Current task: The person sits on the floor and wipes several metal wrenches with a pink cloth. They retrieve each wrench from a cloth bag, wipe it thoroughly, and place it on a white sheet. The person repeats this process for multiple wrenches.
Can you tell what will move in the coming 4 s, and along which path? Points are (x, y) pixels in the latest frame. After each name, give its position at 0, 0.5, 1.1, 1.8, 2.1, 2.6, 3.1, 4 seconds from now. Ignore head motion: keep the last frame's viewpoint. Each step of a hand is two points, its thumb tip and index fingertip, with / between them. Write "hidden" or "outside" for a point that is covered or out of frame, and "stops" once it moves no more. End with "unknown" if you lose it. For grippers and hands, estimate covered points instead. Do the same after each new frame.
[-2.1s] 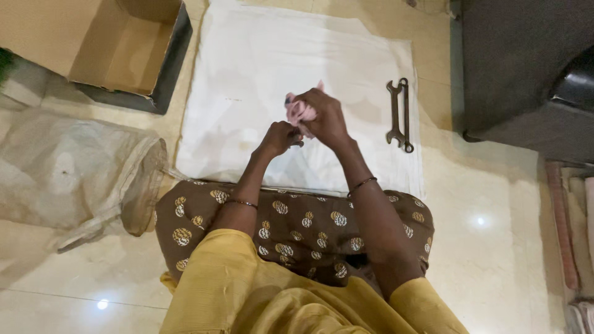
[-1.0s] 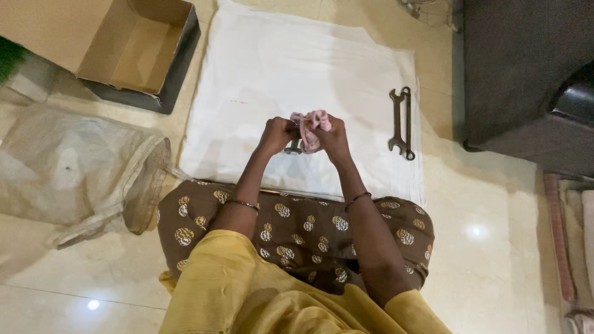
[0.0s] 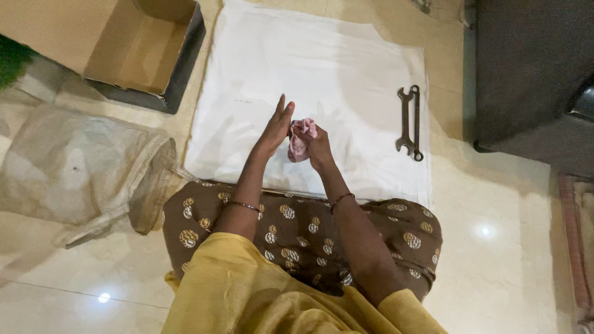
pink cloth: (300, 140) (297, 125) (288, 146) (303, 159) (307, 156) (296, 184) stops
dark open-end wrench: (290, 133) (288, 146) (282, 128) (279, 126) (277, 118) (295, 129) (352, 124) (388, 102)
left hand: (292, 103)/(281, 95) (291, 104)/(297, 95) (284, 104)/(286, 121) (242, 97)/(267, 111) (281, 113)/(280, 117) (293, 137)/(293, 122) (345, 130)/(341, 121) (372, 123)/(374, 113)
right hand: (296, 129)/(296, 123) (284, 133)/(289, 113) (282, 155)/(290, 139) (303, 156)/(302, 148) (304, 153)/(306, 146) (328, 165)/(327, 154) (348, 154)/(347, 145) (376, 139)/(381, 129)

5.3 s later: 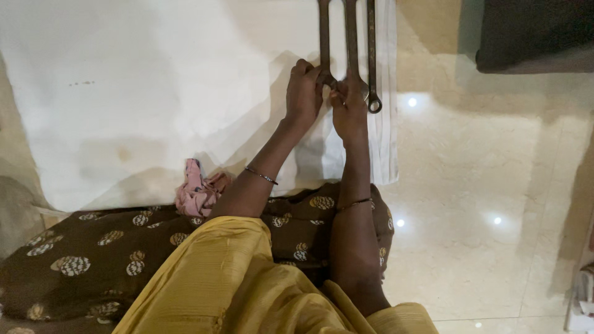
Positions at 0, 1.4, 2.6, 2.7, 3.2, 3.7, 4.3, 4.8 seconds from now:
beige cloth bag: (17, 212) (17, 212) (17, 212) outside outside outside outside outside
left hand: (318, 80)/(322, 72) (328, 96)/(329, 84) (39, 240)/(49, 220) (61, 234)/(49, 222) outside (26, 241)/(11, 238) (9, 250)/(27, 237) outside
right hand: (335, 94)/(351, 67) (334, 81)/(334, 68) outside outside (35, 227)/(25, 211) (59, 223)/(55, 212) (40, 219)/(48, 203) outside

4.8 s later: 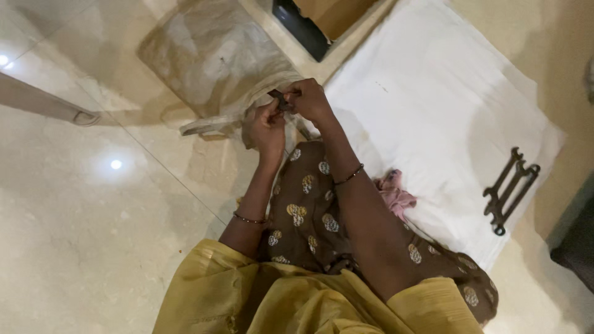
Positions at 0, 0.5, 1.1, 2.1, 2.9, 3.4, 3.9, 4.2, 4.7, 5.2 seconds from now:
pink cloth: (395, 194) (395, 194) (389, 184) (479, 162) (506, 174) (457, 173) (443, 180) (482, 171) (454, 173) (475, 171)
dark open-end wrench: (279, 99) (472, 141) (443, 144) (443, 160) (453, 163) (435, 151) (454, 156) (443, 172) stops
left hand: (282, 112)/(277, 96) (469, 149)/(472, 137) (459, 128)/(454, 135) (451, 158)/(463, 152) (449, 175)/(445, 171) (432, 169)/(429, 166) (452, 158)/(458, 151) (457, 161)/(460, 157) (464, 151)/(461, 147) (461, 155)/(459, 153)
right hand: (286, 96)/(285, 97) (493, 135)/(472, 147) (380, 201)/(392, 183) (480, 156)/(487, 153) (507, 176)/(522, 155) (458, 165)/(467, 152) (447, 169)/(454, 160) (485, 165)/(496, 151) (462, 163)/(467, 154) (472, 157)/(478, 149)

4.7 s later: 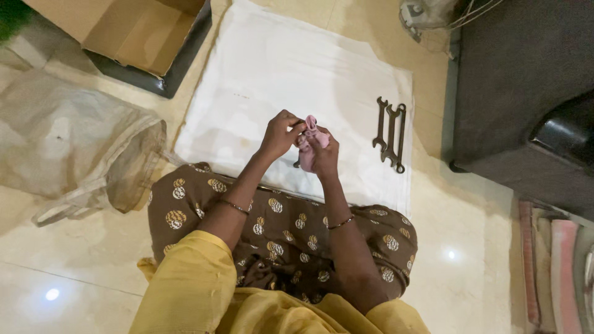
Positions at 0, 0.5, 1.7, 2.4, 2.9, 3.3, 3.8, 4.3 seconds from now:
pink cloth: (311, 145) (319, 136) (318, 136) (306, 143) (300, 159) (295, 145) (297, 153) (302, 137)
dark open-end wrench: (299, 146) (303, 148) (292, 148) (296, 146) (290, 137) (287, 144) (290, 135) (290, 135)
left hand: (305, 124)/(303, 122) (306, 129)/(305, 127) (293, 121)/(300, 130) (301, 119)/(305, 108) (296, 109)/(310, 111) (295, 113)/(304, 114) (291, 107)/(300, 120) (287, 106)/(290, 115)
right hand: (311, 134)/(313, 125) (311, 127)/(312, 118) (318, 127)/(318, 117) (299, 127)/(298, 123) (295, 145)/(295, 140) (284, 140)/(288, 133) (286, 152)/(290, 149) (294, 125)/(294, 115)

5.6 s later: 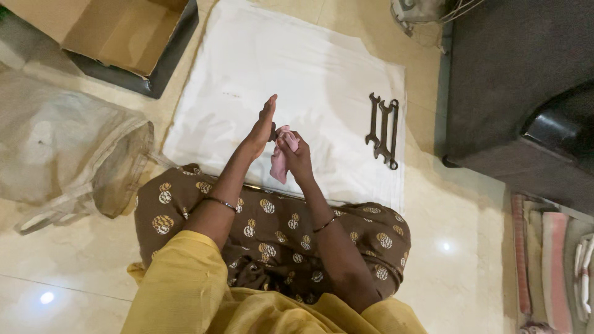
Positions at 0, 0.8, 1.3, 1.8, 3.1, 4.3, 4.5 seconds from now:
pink cloth: (282, 153) (290, 163) (281, 153) (287, 163) (288, 163) (292, 144) (280, 144)
dark open-end wrench: (273, 133) (278, 141) (273, 140) (278, 142) (280, 144) (274, 135) (270, 135)
left hand: (271, 99)/(276, 93) (282, 104)/(298, 111) (288, 112)/(294, 111) (289, 113)/(296, 113) (286, 116)/(290, 118) (268, 98)/(290, 104) (258, 99)/(275, 97)
right hand: (278, 138)/(277, 135) (286, 148)/(285, 147) (272, 138)/(272, 132) (279, 155)/(282, 141) (283, 159)/(285, 147) (302, 130)/(293, 126) (275, 133)/(275, 121)

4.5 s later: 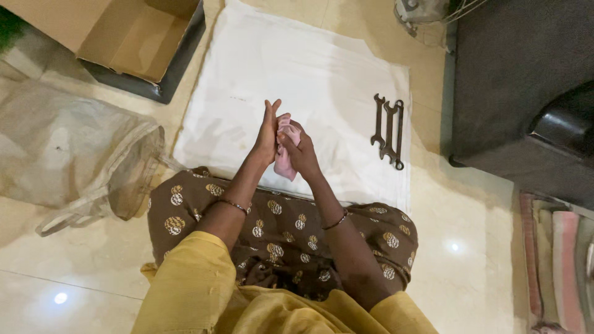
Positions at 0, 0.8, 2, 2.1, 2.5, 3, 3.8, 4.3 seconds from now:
pink cloth: (287, 147) (318, 137) (298, 148) (293, 145) (287, 154) (303, 167) (302, 140) (312, 137)
dark open-end wrench: (277, 137) (299, 139) (290, 132) (289, 124) (283, 131) (289, 140) stops
left hand: (266, 103)/(281, 101) (299, 113)/(310, 115) (285, 107)/(299, 107) (285, 107)/(298, 110) (291, 116)/(290, 127) (284, 108)/(286, 120) (301, 127)/(311, 131) (302, 124)/(309, 125)
right hand: (282, 136)/(282, 123) (334, 126)/(324, 118) (314, 133)/(305, 127) (295, 133)/(302, 117) (283, 148)/(290, 130) (303, 161)/(305, 148) (300, 134)/(303, 119) (322, 139)/(330, 118)

